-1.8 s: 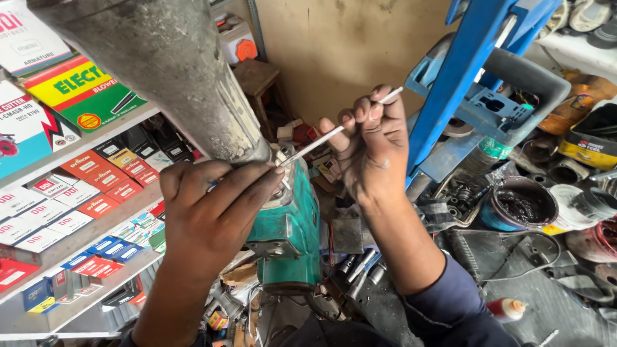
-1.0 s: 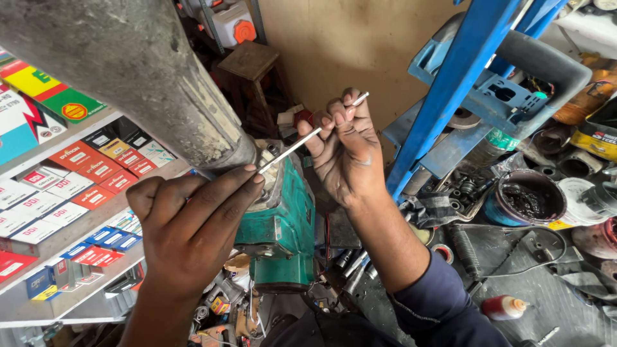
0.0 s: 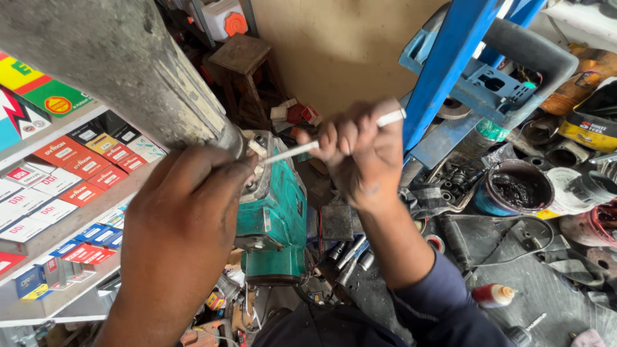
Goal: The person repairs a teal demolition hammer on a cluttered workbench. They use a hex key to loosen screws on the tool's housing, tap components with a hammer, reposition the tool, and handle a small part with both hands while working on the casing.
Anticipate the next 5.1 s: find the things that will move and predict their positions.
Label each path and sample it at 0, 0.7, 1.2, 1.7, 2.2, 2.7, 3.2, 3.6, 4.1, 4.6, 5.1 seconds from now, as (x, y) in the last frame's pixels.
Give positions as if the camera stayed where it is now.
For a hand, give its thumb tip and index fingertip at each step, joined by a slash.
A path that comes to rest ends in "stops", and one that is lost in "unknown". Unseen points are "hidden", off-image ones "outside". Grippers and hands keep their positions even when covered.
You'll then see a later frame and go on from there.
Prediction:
teal demolition hammer: (228, 143) (228, 143) (228, 143) (228, 143) (228, 143) (223, 161) (245, 161) (263, 167) (252, 158) (278, 150) (352, 187)
long silver hex key: (323, 144) (309, 202) (235, 194) (181, 185) (78, 268) hidden hidden hidden hidden hidden hidden
metal vise handle: hidden hidden hidden (132, 260) (132, 260) (198, 252) (191, 228) (204, 186) (204, 205) (204, 225) (204, 246)
left hand: (240, 187)/(251, 161) (161, 147)/(153, 41) (118, 141)/(125, 78) outside/(22, 103) outside (168, 246)/(200, 259) (171, 209)/(199, 209) (179, 182)/(201, 188) (128, 216)/(128, 112) (137, 183)/(169, 116) (205, 247)/(224, 247)
right hand: (363, 134)/(365, 125) (353, 249)/(354, 218) (290, 220)/(292, 221) (217, 200)/(214, 187) (82, 273)/(94, 244) outside (10, 101)/(28, 27) (36, 111)/(56, 51) (49, 117)/(94, 69) (96, 94)/(139, 66) (160, 119)/(227, 86)

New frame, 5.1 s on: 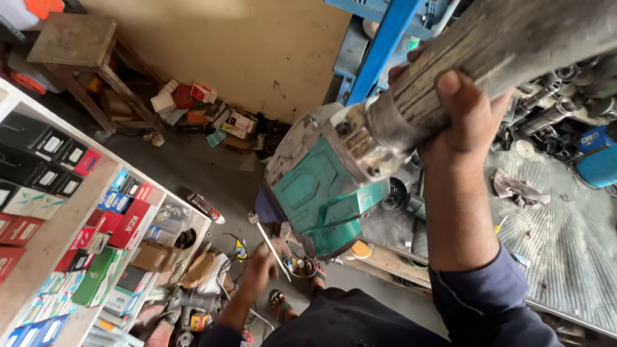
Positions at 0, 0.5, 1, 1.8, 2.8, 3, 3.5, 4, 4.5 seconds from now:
teal demolition hammer: (386, 130) (367, 140) (350, 151) (520, 314) outside outside (614, 271) (576, 258) (557, 270)
metal vise handle: (271, 249) (260, 247) (219, 194) (216, 230) hidden hidden hidden hidden hidden
yellow screwdriver: (499, 227) (499, 227) (499, 227) (499, 227) (499, 227) hidden hidden hidden (378, 241)
small blue and white tube: (522, 259) (522, 259) (522, 259) (522, 259) (522, 259) hidden hidden hidden (391, 243)
green cordless drill: (450, 217) (450, 217) (450, 217) (450, 217) (450, 217) (450, 217) (450, 217) (411, 232) (435, 224)
left hand: (274, 248)/(288, 239) (238, 241)/(251, 221) (228, 221)/(220, 212) outside/(392, 244) outside (562, 271)/(570, 253) (492, 255)/(494, 242) (488, 248)/(487, 242) (429, 242)/(425, 238)
right hand: (449, 82)/(451, 41) (397, 93)/(421, 42) (367, 125)/(395, 67) outside outside outside (607, 264)/outside (557, 241)/(587, 220) (528, 260)/(540, 238)

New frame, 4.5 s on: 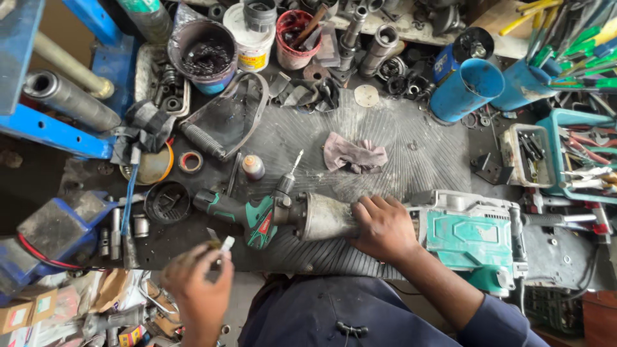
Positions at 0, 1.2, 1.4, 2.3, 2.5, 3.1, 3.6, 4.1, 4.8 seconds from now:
teal demolition hammer: (405, 227) (390, 228) stops
long silver hex key: hidden (395, 197) (412, 202) (552, 223) (533, 197) (386, 182) (398, 175) (384, 170) (379, 178)
yellow screwdriver: (201, 254) (164, 254) stops
small bottle of red oil: (253, 168) (245, 166) (253, 147) (390, 42) (416, 22) (416, 22) hidden hidden hidden
left hand: (229, 256)/(220, 254) (261, 170)/(250, 144) (280, 147)/(271, 122) unknown
right hand: (351, 240)/(357, 214) (323, 242)/(346, 204) (346, 256)/(365, 224) (579, 236)/(559, 215) (559, 214)/(539, 196) (427, 252)/(448, 195) (421, 256)/(440, 196) stops

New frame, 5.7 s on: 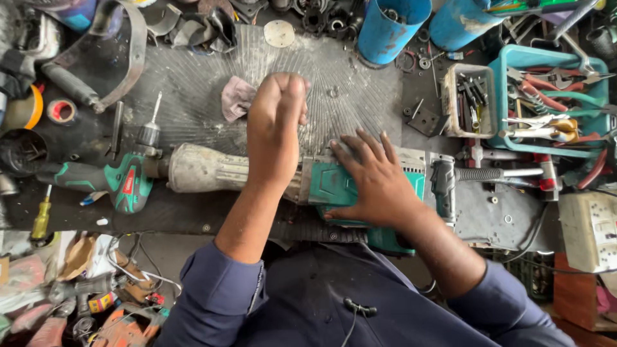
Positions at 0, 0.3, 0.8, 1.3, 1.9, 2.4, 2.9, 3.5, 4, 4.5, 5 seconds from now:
long silver hex key: hidden hidden (278, 203) (286, 184) (281, 184) (280, 206) (281, 209) (279, 209) (281, 212) (263, 150) (276, 119)
left hand: (291, 85)/(300, 102) (281, 206)/(286, 218) (297, 260)/(296, 246) (304, 212)/(276, 176) (286, 215)/(279, 178) (279, 222)/(290, 205) (285, 218)/(290, 207) (287, 242)/(292, 233) (295, 242)/(281, 238) (265, 158)/(271, 159) (272, 76)/(287, 88)
right hand: (329, 217)/(336, 143) (324, 213)/(332, 139) (326, 213)/(334, 142) (410, 149)/(413, 142) (413, 153)/(411, 152) (413, 145)/(412, 147) (414, 143)/(414, 149) (411, 148)/(413, 149) stops

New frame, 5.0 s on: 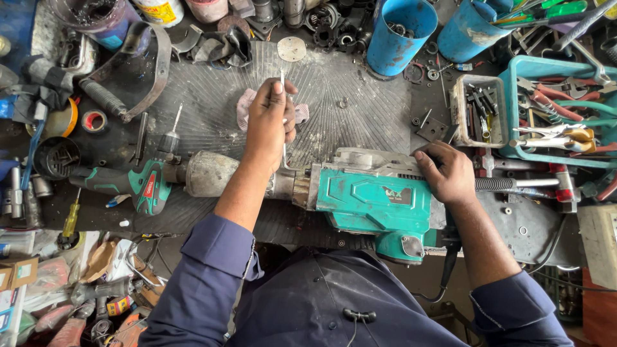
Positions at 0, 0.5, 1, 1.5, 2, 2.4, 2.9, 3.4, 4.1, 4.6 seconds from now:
teal demolition hammer: (307, 187) (308, 187) (308, 187) (310, 187) (309, 187) (308, 186) (313, 190) (302, 191) (311, 194) (319, 186)
long silver hex key: (283, 123) (290, 127) (285, 111) (284, 117) (296, 119) hidden hidden hidden (284, 210) (273, 193)
left hand: (280, 83)/(294, 95) (289, 83)/(300, 95) (282, 98)/(294, 110) (282, 106)/(296, 119) (292, 101)/(297, 129) (316, 74)/(314, 110) (304, 96)/(300, 131) (305, 189)/(297, 204) (268, 174)/(290, 210) (292, 187)/(278, 182)
right hand: (417, 155)/(418, 155) (416, 155)/(419, 155) (415, 157)/(417, 156) (413, 157)/(416, 157) (399, 176)/(404, 154) (322, 218)/(330, 144) (321, 221)/(331, 161) (327, 215)/(331, 159) stops

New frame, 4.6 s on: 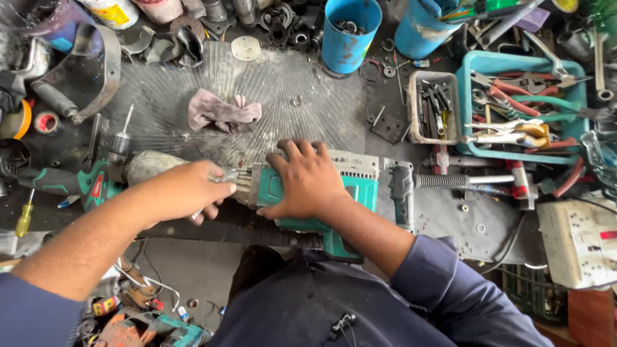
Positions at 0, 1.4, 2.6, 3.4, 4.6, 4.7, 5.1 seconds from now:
teal demolition hammer: (253, 185) (255, 167) (244, 185) (233, 191) (237, 187) stops
long silver hex key: (214, 193) (201, 272) (221, 212) (213, 216) (226, 158) stops
left hand: (231, 186)/(222, 182) (215, 270)/(211, 271) (227, 229)/(228, 218) (212, 242)/(218, 238) (228, 151)/(243, 132) (227, 151)/(243, 132) (226, 146)/(244, 127)
right hand: (265, 217)/(274, 157) (275, 183)/(271, 168) (265, 213)/(267, 153) (260, 218)/(264, 157) stops

